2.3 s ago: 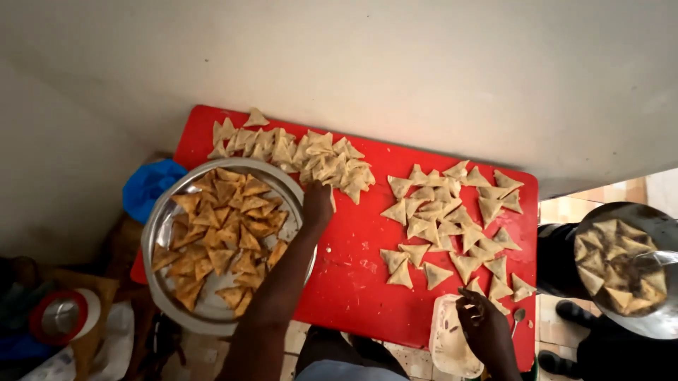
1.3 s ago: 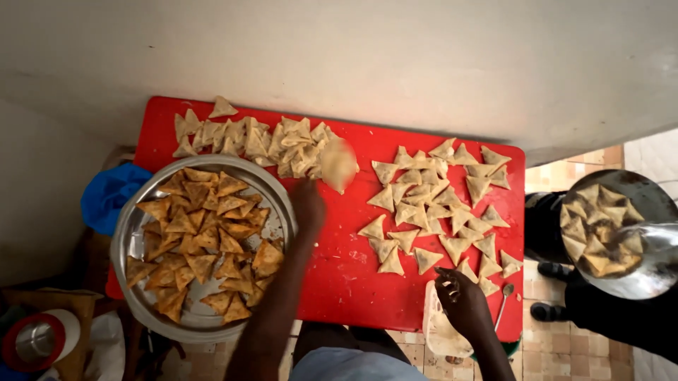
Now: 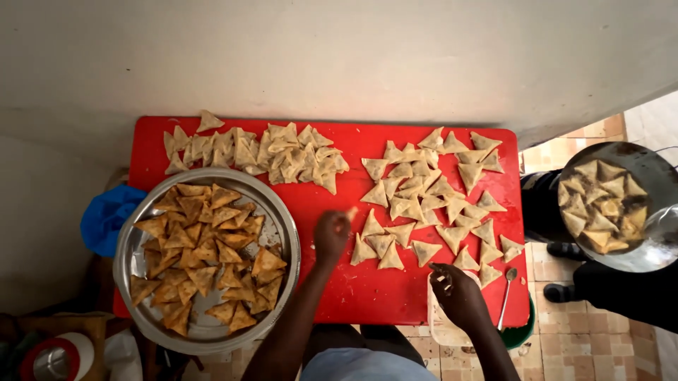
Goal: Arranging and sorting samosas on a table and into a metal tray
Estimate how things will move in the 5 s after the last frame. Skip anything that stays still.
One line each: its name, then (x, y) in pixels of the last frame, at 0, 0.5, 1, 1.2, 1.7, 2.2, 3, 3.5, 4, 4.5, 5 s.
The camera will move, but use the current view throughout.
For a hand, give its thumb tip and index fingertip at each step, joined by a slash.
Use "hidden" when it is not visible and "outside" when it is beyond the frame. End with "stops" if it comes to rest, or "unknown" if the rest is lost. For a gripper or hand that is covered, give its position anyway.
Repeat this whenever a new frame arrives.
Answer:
raw samosa: (351, 214) (358, 227) stops
raw samosa: hidden hidden hidden hidden (338, 140) (384, 134) stops
raw samosa: hidden hidden hidden hidden hidden hidden (329, 177) (346, 211) stops
raw samosa: hidden hidden hidden hidden hidden hidden hidden (333, 159) (340, 164) (373, 187) (371, 187)
left hand: (346, 217)/(346, 219) (331, 167)/(328, 162) (352, 217)/(351, 219) (349, 190)/(348, 187) (332, 134)/(334, 136) (379, 155)/(384, 147) (317, 173)/(320, 172) (340, 191)/(337, 174) (335, 164)/(334, 155) (358, 182)/(356, 175) (323, 179)/(332, 163)
right hand: (433, 278)/(431, 266) (432, 281)/(429, 268) (435, 286)/(430, 273) (435, 285)/(431, 272) (447, 295)/(444, 281) (457, 293)/(452, 280) (447, 293)/(445, 281) (442, 294)/(438, 280) (442, 296)/(440, 284) (435, 292)/(431, 280) (434, 291)/(431, 279)

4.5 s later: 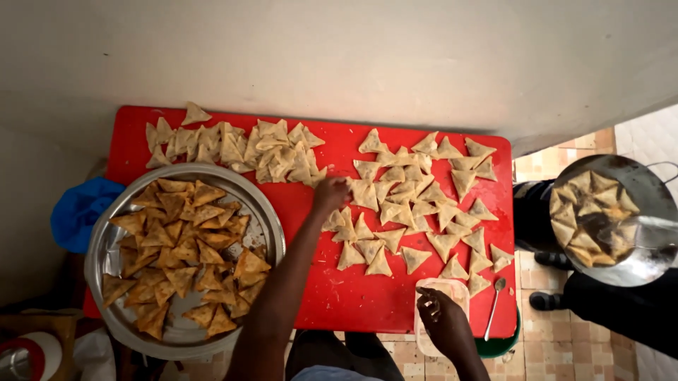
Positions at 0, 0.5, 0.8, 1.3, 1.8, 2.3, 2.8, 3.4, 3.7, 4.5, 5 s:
raw samosa: (319, 176) (321, 180) (331, 187) (351, 201) (371, 215) (375, 223) stops
raw samosa: hidden hidden hidden hidden hidden hidden hidden (304, 174) (314, 173) (315, 170) (340, 190)
left hand: (347, 187)/(345, 179) (311, 182)/(320, 167) (322, 174)/(327, 163) (319, 185)/(323, 178) (368, 215)/(372, 200) (300, 165)/(298, 160) (357, 155)/(356, 149) (297, 182)/(294, 170) (311, 186)/(304, 182) (318, 175)/(306, 169) (321, 193)/(316, 188)
right hand: (421, 304)/(418, 291) (420, 303)/(417, 290) (419, 305)/(416, 292) (422, 303)/(418, 289) (421, 299)/(415, 285) (418, 298)/(414, 285) (413, 297)/(408, 285) (415, 292)/(410, 282) (408, 290)/(404, 278) (399, 294)/(396, 282) (402, 292)/(395, 284)

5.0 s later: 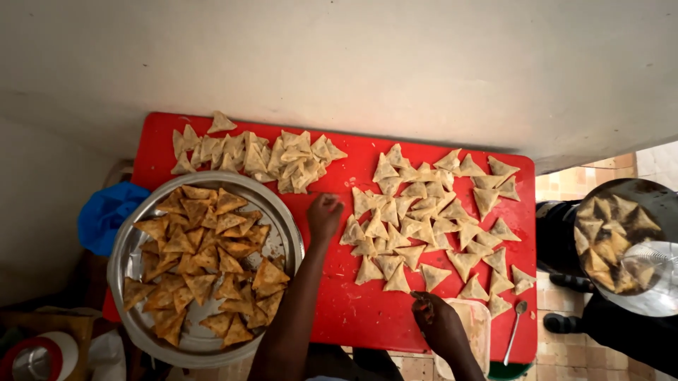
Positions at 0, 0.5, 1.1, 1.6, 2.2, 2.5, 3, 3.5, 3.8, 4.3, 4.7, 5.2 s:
raw samosa: (335, 151) (335, 151) (349, 144) (362, 148) stops
raw samosa: hidden hidden (322, 146) (322, 147) (371, 169) (370, 171) hidden hidden hidden hidden hidden hidden
raw samosa: hidden hidden hidden hidden hidden (313, 164) (354, 179) hidden hidden hidden hidden hidden
raw samosa: hidden hidden hidden hidden hidden hidden (302, 181) (345, 239) (342, 248) stops
raw samosa: hidden hidden hidden hidden hidden hidden hidden (297, 191) (299, 185) (330, 226) (319, 232) (319, 232)
left hand: (341, 201)/(336, 196) (295, 195)/(294, 194) (307, 221)/(309, 219) (313, 212)/(312, 210) (300, 196)/(297, 186) (299, 168)/(293, 160) (302, 177)/(298, 176) (341, 242)/(339, 234) (300, 198)/(292, 185) (327, 226)/(327, 217) (307, 202)/(301, 190) (288, 163)/(279, 143)
right hand: (420, 307)/(413, 298) (363, 187)/(367, 188) (361, 144)/(366, 138) (332, 160)/(336, 154) (376, 177)/(379, 164) (314, 163)/(324, 149) (365, 173)/(372, 160) (325, 169)/(330, 159) (338, 167)/(342, 156) (316, 163)/(323, 143) (313, 146)/(315, 137) (333, 173)/(338, 161)

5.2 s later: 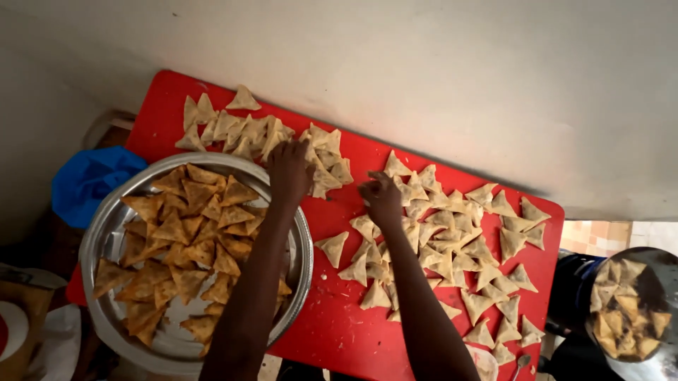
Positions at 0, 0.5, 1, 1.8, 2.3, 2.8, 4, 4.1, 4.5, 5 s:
raw samosa: hidden (344, 172) (387, 167) hidden hidden hidden hidden hidden hidden hidden
raw samosa: hidden hidden (343, 170) (343, 170) (359, 185) hidden hidden hidden hidden hidden
raw samosa: hidden hidden hidden hidden hidden (332, 141) (334, 141) (335, 140) (360, 154) (360, 157)
left hand: (312, 165)/(307, 141) (316, 167)/(317, 143) (361, 242)/(354, 221) (336, 185)/(337, 176) (350, 211)/(351, 212) (346, 237)/(346, 228) (349, 208)/(338, 197) (340, 195)/(332, 191) (324, 142)/(312, 130) (349, 196)/(336, 193)
right hand: (359, 186)/(367, 172) (355, 176)/(368, 159) (384, 177)/(387, 170) (359, 180)/(370, 172) (373, 188)/(386, 178) (328, 174)/(335, 164) (336, 154)/(346, 145) (338, 151)/(347, 140) (369, 162)/(377, 155) (355, 182)/(360, 173)

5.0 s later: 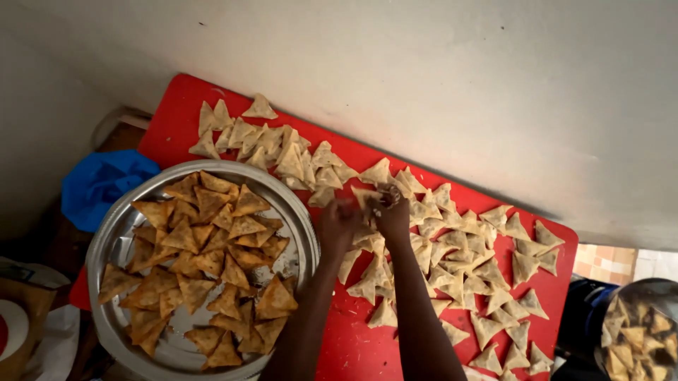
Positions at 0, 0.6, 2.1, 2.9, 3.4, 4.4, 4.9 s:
raw samosa: hidden hidden hidden (327, 146) (341, 159) hidden hidden
left hand: (362, 211)/(349, 207) (328, 146)/(328, 130) (299, 167)/(294, 151) (321, 138)/(305, 135) (283, 156)/(280, 148) (303, 156)/(293, 138) (297, 148)/(303, 126)
right hand: (369, 196)/(374, 188) (359, 169)/(363, 157) (312, 182)/(319, 162) (357, 161)/(370, 144) (342, 200)/(344, 180) (362, 197)/(381, 174) (381, 217)/(392, 201)

